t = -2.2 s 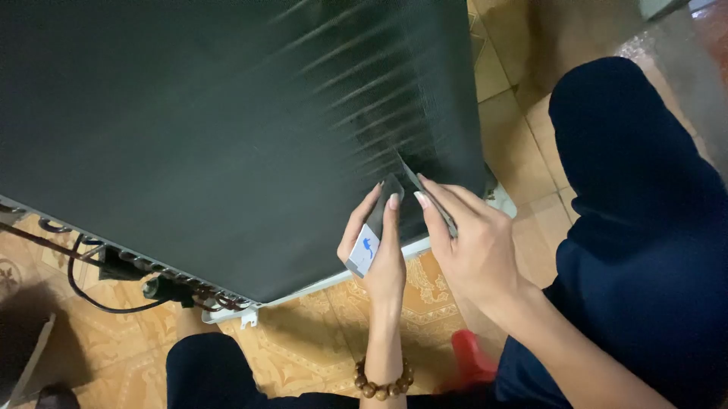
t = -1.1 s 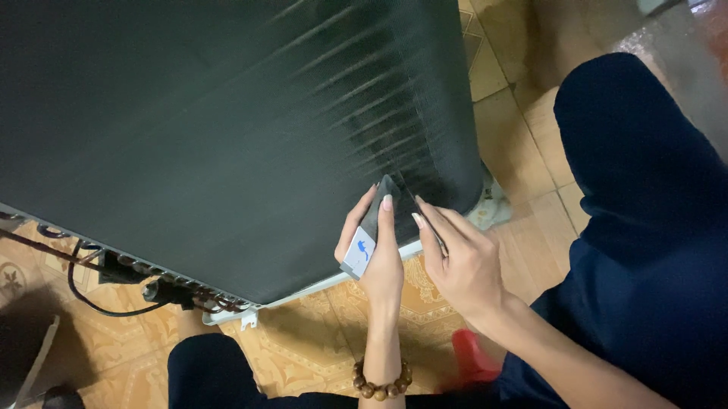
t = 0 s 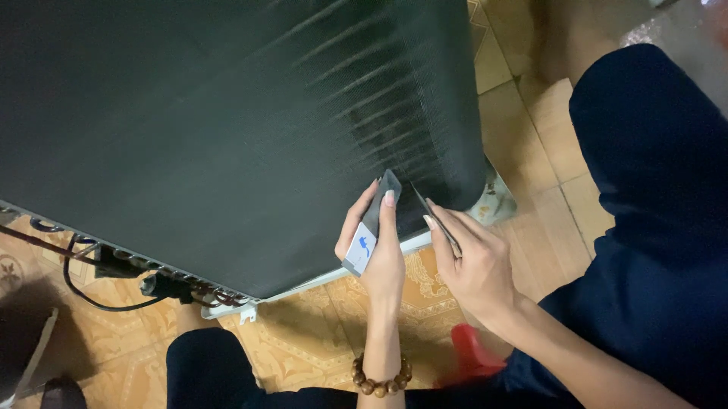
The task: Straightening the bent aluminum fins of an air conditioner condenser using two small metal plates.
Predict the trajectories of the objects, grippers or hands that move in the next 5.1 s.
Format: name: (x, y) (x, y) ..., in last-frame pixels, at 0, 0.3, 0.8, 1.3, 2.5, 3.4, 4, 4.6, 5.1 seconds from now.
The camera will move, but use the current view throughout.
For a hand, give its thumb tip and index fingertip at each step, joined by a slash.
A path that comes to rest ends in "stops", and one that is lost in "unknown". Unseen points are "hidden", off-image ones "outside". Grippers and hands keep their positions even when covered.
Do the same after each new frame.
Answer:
metal plate with white and blue label: (371, 224) (371, 227) (394, 233) (406, 240) (404, 253) (386, 250) stops
plain grey metal plate: (436, 220) (434, 220) (428, 215) (429, 216) (430, 230) (424, 232) stops
left hand: (391, 195)/(376, 181) (389, 199)/(376, 185) (401, 206)/(393, 190) (407, 224)/(404, 206) (407, 235)/(410, 221) (394, 227)/(382, 209) stops
right hand: (431, 223)/(423, 208) (430, 225)/(423, 210) (426, 224)/(420, 206) (426, 226)/(422, 208) (428, 237)/(421, 227) (417, 235)/(412, 225) stops

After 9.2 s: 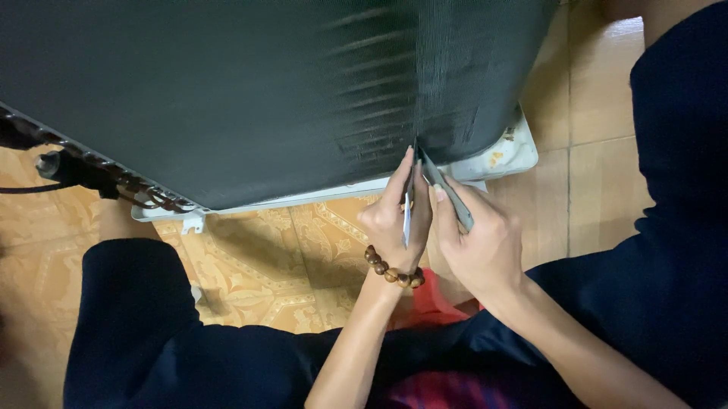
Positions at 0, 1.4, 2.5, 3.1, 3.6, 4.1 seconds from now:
metal plate with white and blue label: (409, 197) (407, 195) (405, 194) (373, 211) (373, 202) (374, 204)
plain grey metal plate: (446, 187) (442, 175) (442, 180) (442, 186) (425, 185) (421, 185)
left hand: (413, 171)/(410, 151) (412, 172)/(409, 152) (414, 170)/(411, 148) (387, 187)/(378, 163) (387, 177)/(376, 156) (387, 179)/(376, 158)
right hand: (439, 188)/(435, 176) (436, 178)/(432, 164) (436, 189)/(430, 170) (439, 188)/(435, 171) (420, 188)/(416, 174) (417, 186)/(412, 174)

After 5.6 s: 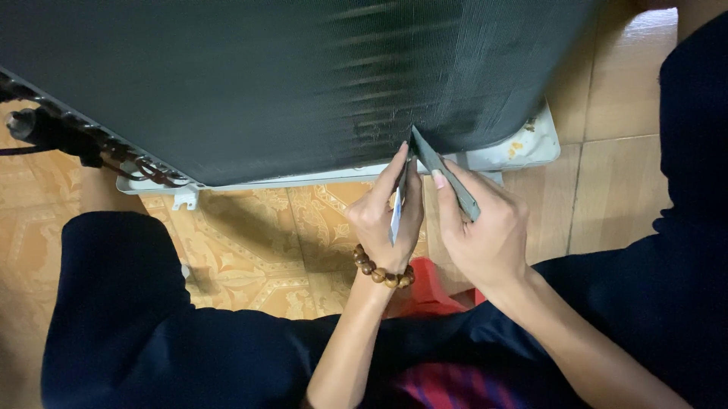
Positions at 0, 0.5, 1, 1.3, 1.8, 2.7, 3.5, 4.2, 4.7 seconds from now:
metal plate with white and blue label: (400, 193) (401, 193) (405, 190) (408, 190) (406, 188) (392, 203) (371, 195) (383, 195) (387, 194)
left hand: (405, 167)/(403, 145) (406, 166)/(404, 144) (408, 162)/(407, 143) (415, 167)/(410, 141) (408, 164)/(407, 141) (411, 179)/(406, 154) (396, 167)/(385, 148) (407, 168)/(398, 148) (407, 166)/(398, 145)
right hand: (439, 174)/(434, 162) (440, 174)/(435, 162) (436, 179)/(436, 164) (431, 186)/(426, 159) (433, 186)/(431, 155) (443, 195)/(431, 167) (435, 192)/(430, 164) stops

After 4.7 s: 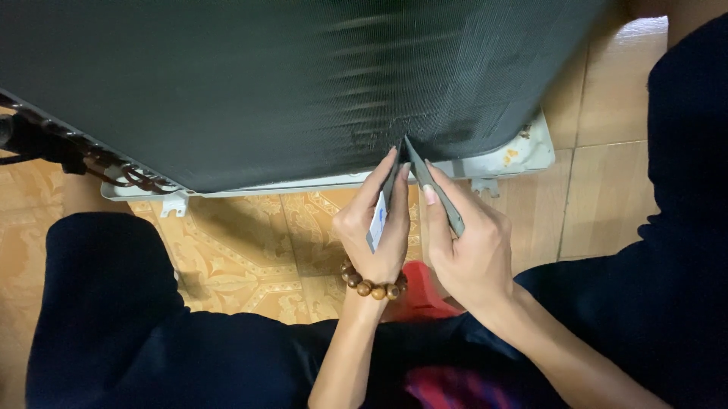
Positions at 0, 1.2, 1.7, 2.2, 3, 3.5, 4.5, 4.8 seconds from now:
metal plate with white and blue label: (384, 200) (400, 200) (399, 200) (389, 201) (367, 207) (354, 207) (367, 200) (367, 200)
left hand: (404, 172)/(395, 150) (413, 179)/(399, 151) (409, 177)/(402, 151) (398, 173)/(400, 152) (386, 177)/(375, 158) (372, 176)/(359, 159) (382, 169)/(372, 149) (381, 170)/(373, 150)
right hand: (430, 195)/(421, 164) (430, 199)/(423, 166) (427, 200)/(422, 166) (429, 206)/(421, 170) (439, 195)/(431, 165) (439, 193)/(434, 165) (415, 196)/(408, 165) (415, 196)/(406, 162)

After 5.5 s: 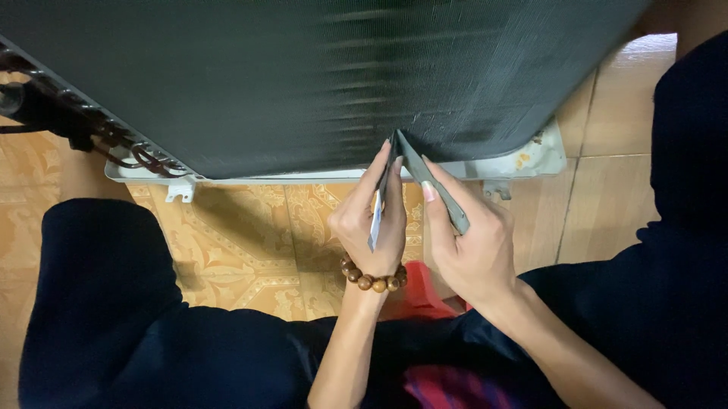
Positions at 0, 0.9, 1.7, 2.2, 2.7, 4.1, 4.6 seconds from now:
plain grey metal plate: (432, 182) (423, 185) (417, 187) (417, 188) (423, 195) (431, 183) (432, 184)
left hand: (395, 163)/(389, 145) (397, 173)/(388, 143) (399, 177)/(396, 145) (397, 178)/(393, 147) (394, 183)/(392, 153) (387, 166)/(387, 140) (387, 165)/(391, 143)
right hand: (429, 196)/(423, 163) (416, 197)/(412, 159) (408, 200)/(406, 158) (408, 201)/(404, 161) (418, 216)/(411, 171) (427, 198)/(424, 159) (427, 198)/(424, 159)

